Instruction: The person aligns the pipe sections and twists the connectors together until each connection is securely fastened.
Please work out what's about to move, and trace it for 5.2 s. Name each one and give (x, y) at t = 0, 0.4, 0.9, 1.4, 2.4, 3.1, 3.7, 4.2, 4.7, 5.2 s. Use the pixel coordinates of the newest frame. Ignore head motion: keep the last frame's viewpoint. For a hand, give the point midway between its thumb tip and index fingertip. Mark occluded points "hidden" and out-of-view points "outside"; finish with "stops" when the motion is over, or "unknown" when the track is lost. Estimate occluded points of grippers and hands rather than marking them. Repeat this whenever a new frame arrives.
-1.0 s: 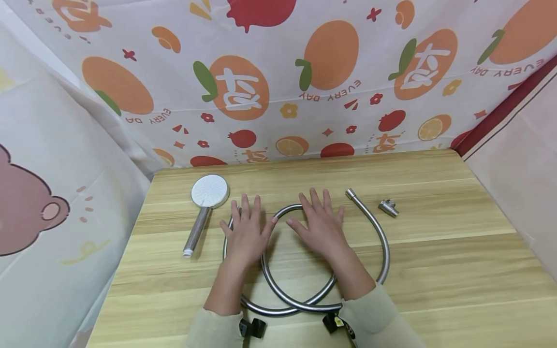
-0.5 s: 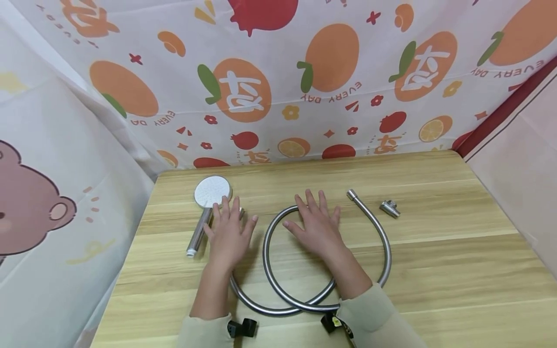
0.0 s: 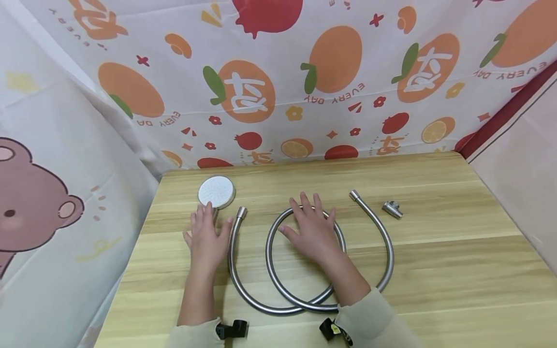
chrome shower head with white face: (213, 200) (213, 200) (216, 197) (226, 193) (215, 188) (218, 180) (213, 181) (212, 182) (199, 185) (199, 186)
flexible metal shower hose: (291, 211) (291, 211) (291, 211) (291, 211) (295, 200) (285, 192) (283, 195) (285, 196) (280, 191) (281, 190)
left hand: (204, 211) (205, 215) (205, 216) (201, 214) (204, 208) (208, 204) (204, 206) (204, 206) (201, 204) (192, 203)
right hand: (269, 214) (239, 249) (243, 265) (229, 244) (214, 237) (217, 244) (223, 223) (222, 219) (209, 226) (213, 231)

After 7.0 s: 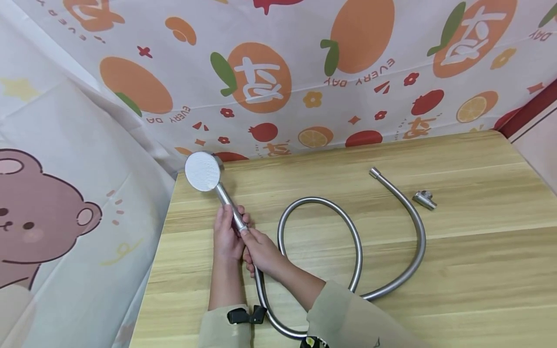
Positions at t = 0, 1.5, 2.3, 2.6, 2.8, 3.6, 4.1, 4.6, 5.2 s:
chrome shower head with white face: (211, 184) (227, 175) (218, 179) (226, 177) (230, 177) (230, 178) (232, 175) (236, 173) (216, 184)
left hand: (215, 204) (224, 203) (222, 201) (224, 204) (227, 205) (227, 207) (228, 204) (230, 204) (223, 211)
right hand: (223, 236) (224, 243) (225, 237) (224, 242) (225, 244) (231, 240) (230, 240) (227, 242) (224, 249)

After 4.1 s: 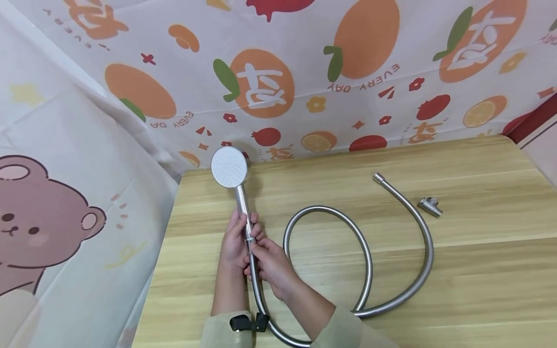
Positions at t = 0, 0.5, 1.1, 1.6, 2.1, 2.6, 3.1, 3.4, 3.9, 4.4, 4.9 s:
chrome shower head with white face: (235, 180) (238, 178) (219, 189) (231, 186) (228, 187) (234, 186) stops
right hand: (232, 245) (230, 247) (226, 254) (226, 259) (228, 255) (230, 258) (230, 253) stops

